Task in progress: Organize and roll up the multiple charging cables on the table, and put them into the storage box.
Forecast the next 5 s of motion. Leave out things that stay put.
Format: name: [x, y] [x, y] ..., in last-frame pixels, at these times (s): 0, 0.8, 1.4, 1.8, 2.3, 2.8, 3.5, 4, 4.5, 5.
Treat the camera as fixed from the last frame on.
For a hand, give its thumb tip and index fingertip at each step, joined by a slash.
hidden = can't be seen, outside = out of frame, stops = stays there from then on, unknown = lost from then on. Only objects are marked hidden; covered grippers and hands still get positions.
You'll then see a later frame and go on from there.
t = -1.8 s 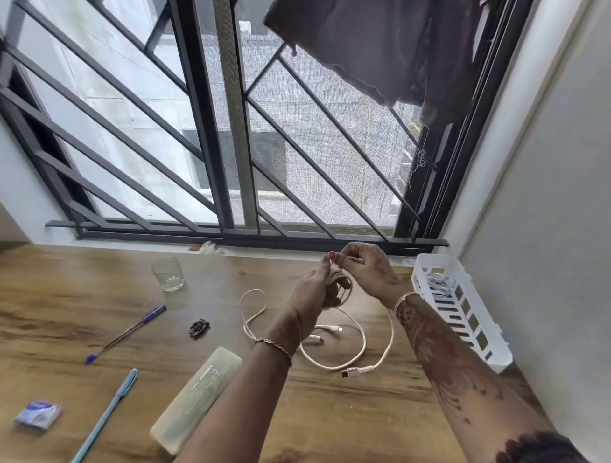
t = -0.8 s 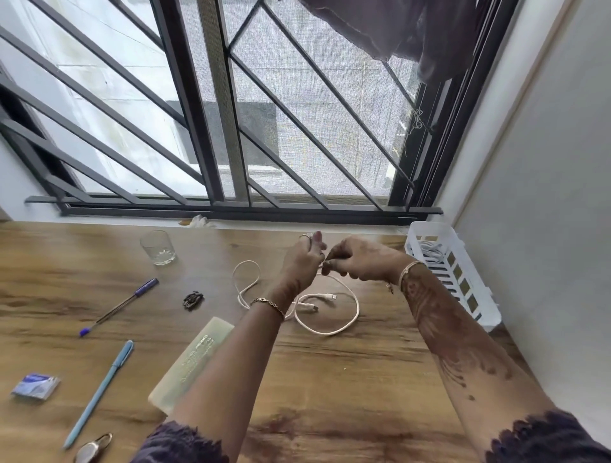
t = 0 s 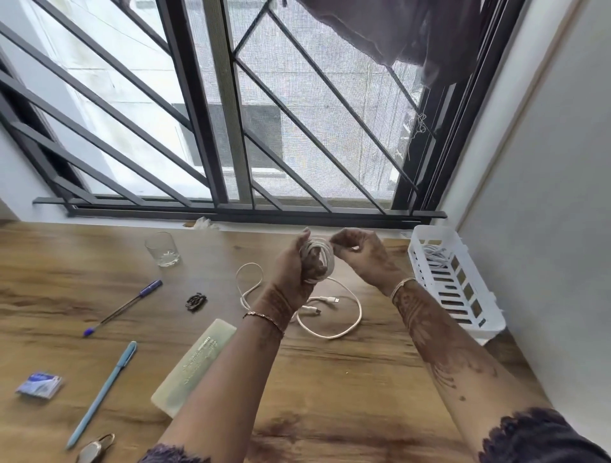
white charging cable: [318, 259] [315, 258] [321, 261] [323, 257] [319, 259] [323, 260] [325, 261] [319, 266] [319, 266] [323, 272]
left hand: [313, 232]/[323, 252] [313, 227]/[317, 247] [329, 229]/[323, 254] [326, 233]/[327, 249] [315, 236]/[319, 247] [326, 236]/[320, 248] [320, 242]/[321, 248] [316, 247]/[321, 253] [313, 243]/[319, 252] [319, 252]/[318, 258]
right hand: [328, 248]/[328, 246] [320, 259]/[321, 257] [318, 258]/[320, 262] [322, 253]/[324, 254] [321, 254]/[330, 248] [326, 252]/[343, 252] [326, 262]/[339, 257] [330, 262]/[323, 254] unknown

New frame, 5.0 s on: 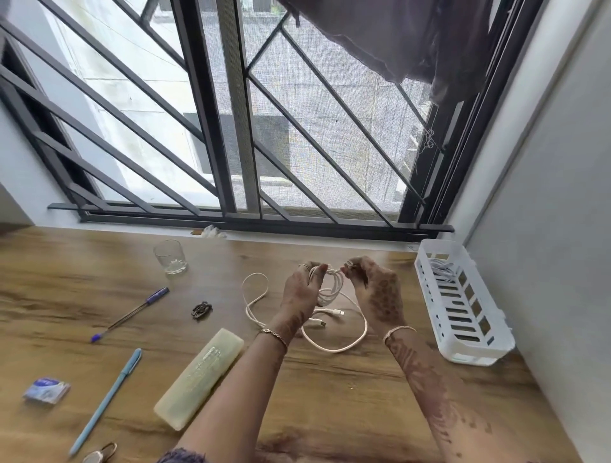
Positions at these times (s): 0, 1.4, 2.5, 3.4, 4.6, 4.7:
white charging cable: [329, 284] [325, 278] [335, 279] [360, 280] [466, 288] [463, 290]
left hand: [325, 264]/[325, 269] [319, 262]/[324, 264] [337, 267]/[331, 270] [360, 269]/[356, 276] [446, 287]/[426, 276] [449, 292]/[425, 281]
right hand: [342, 267]/[345, 263] [337, 282]/[339, 278] [337, 281]/[351, 269] [359, 293]/[368, 266] [473, 279]/[481, 271] [469, 280]/[474, 272]

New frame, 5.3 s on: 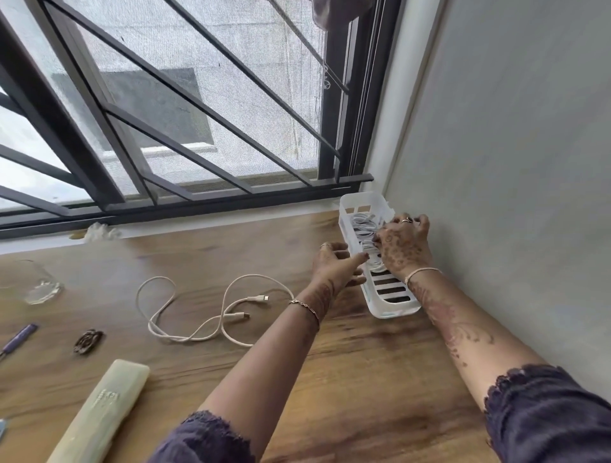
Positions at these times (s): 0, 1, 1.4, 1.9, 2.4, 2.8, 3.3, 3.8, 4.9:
white charging cable: [373, 250] [374, 265] stops
white charging cable: [212, 315] [212, 315] [208, 336] [243, 321] [239, 311] [228, 297] [250, 317] [214, 331] [251, 284]
left hand: [367, 255]/[349, 250] [197, 293]/[195, 288] [214, 323]/[219, 312] [206, 275]/[212, 277] [223, 252]/[219, 257] [213, 257]/[222, 257] [207, 235]/[214, 257] [179, 212]/[190, 212] [222, 245]/[226, 275]
right hand: [389, 242]/[382, 241] [220, 285]/[215, 278] [235, 312]/[226, 306] [269, 298]/[262, 288] [235, 259]/[223, 250] [253, 258]/[226, 257] [225, 245]/[219, 243] [224, 290]/[224, 287] [251, 223]/[249, 219]

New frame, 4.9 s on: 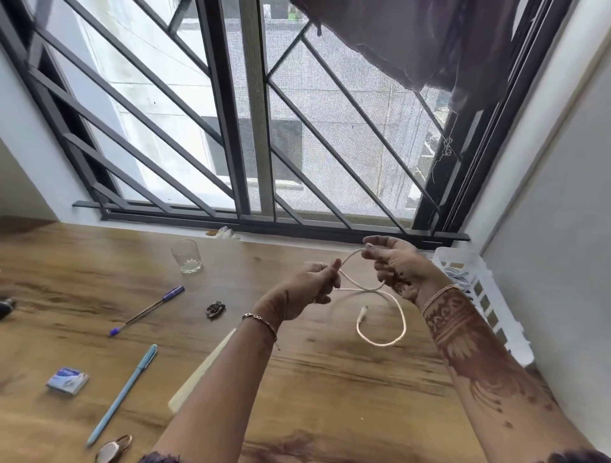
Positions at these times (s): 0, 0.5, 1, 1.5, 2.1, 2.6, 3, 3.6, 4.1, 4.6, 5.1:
white charging cable: [370, 290] [342, 265] [417, 330] [427, 327] [329, 266] [342, 271] [337, 274] [330, 272] [340, 274] [321, 264] [320, 287]
left hand: [339, 260]/[338, 284] [323, 226]/[328, 236] [349, 237]/[357, 249] [347, 268]/[358, 287] [321, 240]/[340, 243] [335, 267]/[349, 278] [330, 257]/[355, 262] [323, 243]/[333, 256] [337, 268]/[355, 286] [308, 248]/[324, 250] [315, 254]/[326, 269]

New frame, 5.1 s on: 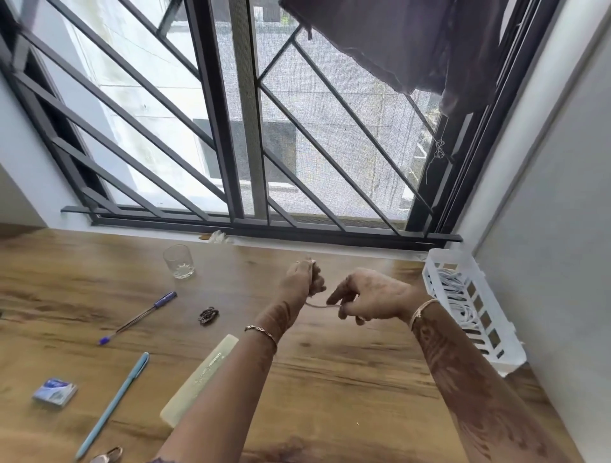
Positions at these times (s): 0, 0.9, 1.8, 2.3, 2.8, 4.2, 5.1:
white charging cable: [314, 291] [336, 302] [328, 298] [326, 300] [331, 298] [329, 297] [328, 301]
left hand: [309, 258]/[321, 273] [336, 268]/[344, 300] [323, 265]/[318, 276] [328, 262]/[318, 274] [340, 280]/[329, 281] [331, 275]/[331, 286] [325, 282]/[330, 287]
right hand: [346, 305]/[328, 304] [332, 276]/[333, 277] [330, 288]/[324, 272] [332, 299]/[320, 284] [335, 291]/[347, 281] [329, 298]/[343, 280] [348, 284]/[349, 279]

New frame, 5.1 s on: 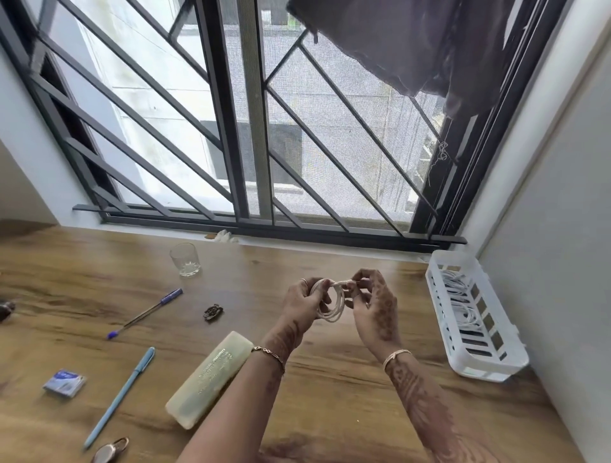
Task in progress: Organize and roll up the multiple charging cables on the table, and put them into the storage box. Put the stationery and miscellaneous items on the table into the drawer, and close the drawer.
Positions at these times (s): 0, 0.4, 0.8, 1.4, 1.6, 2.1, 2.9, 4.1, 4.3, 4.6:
white charging cable: [330, 300] [354, 293] [428, 292] [486, 323] [478, 339] [475, 341] [489, 340] hidden hidden hidden
left hand: [328, 281]/[333, 286] [348, 275]/[357, 278] [420, 275]/[426, 282] [466, 310]/[443, 299] [462, 316]/[446, 307] [460, 315]/[445, 311] [383, 314]/[379, 308] outside outside outside
right hand: [351, 284]/[352, 278] [364, 284]/[369, 289] [433, 286]/[444, 289] [491, 312]/[496, 307] [475, 320]/[477, 313] [466, 317]/[465, 313] [404, 311]/[400, 301] outside outside outside

